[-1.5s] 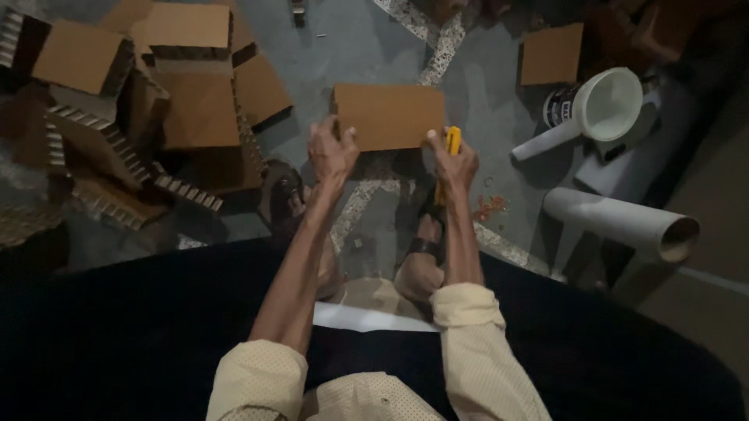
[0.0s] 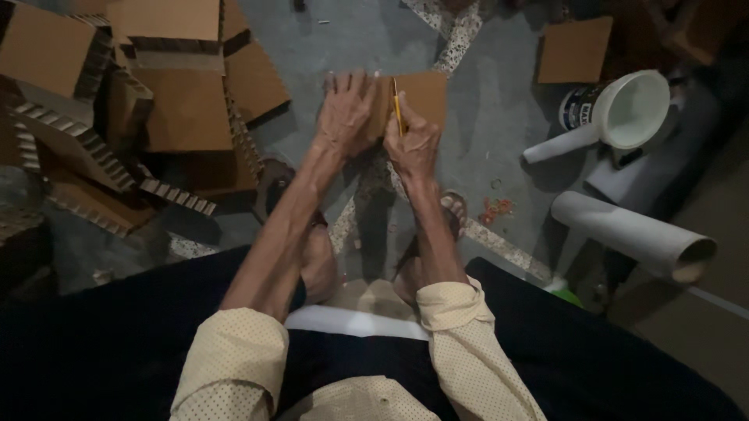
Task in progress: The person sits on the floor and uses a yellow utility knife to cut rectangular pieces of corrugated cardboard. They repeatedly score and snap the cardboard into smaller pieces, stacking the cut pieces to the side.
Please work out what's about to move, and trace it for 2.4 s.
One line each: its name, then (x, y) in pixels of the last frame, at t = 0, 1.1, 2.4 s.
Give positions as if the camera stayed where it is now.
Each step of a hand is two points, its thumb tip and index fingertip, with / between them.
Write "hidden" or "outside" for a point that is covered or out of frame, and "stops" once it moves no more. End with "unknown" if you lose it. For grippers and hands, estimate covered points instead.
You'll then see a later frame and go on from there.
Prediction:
yellow utility knife: (399, 116) (396, 98) (408, 116)
left hand: (370, 133)/(373, 73) (368, 129)/(374, 76) (370, 148)/(393, 92)
right hand: (398, 113)/(404, 90) (398, 97)/(395, 96) (408, 119)/(414, 90)

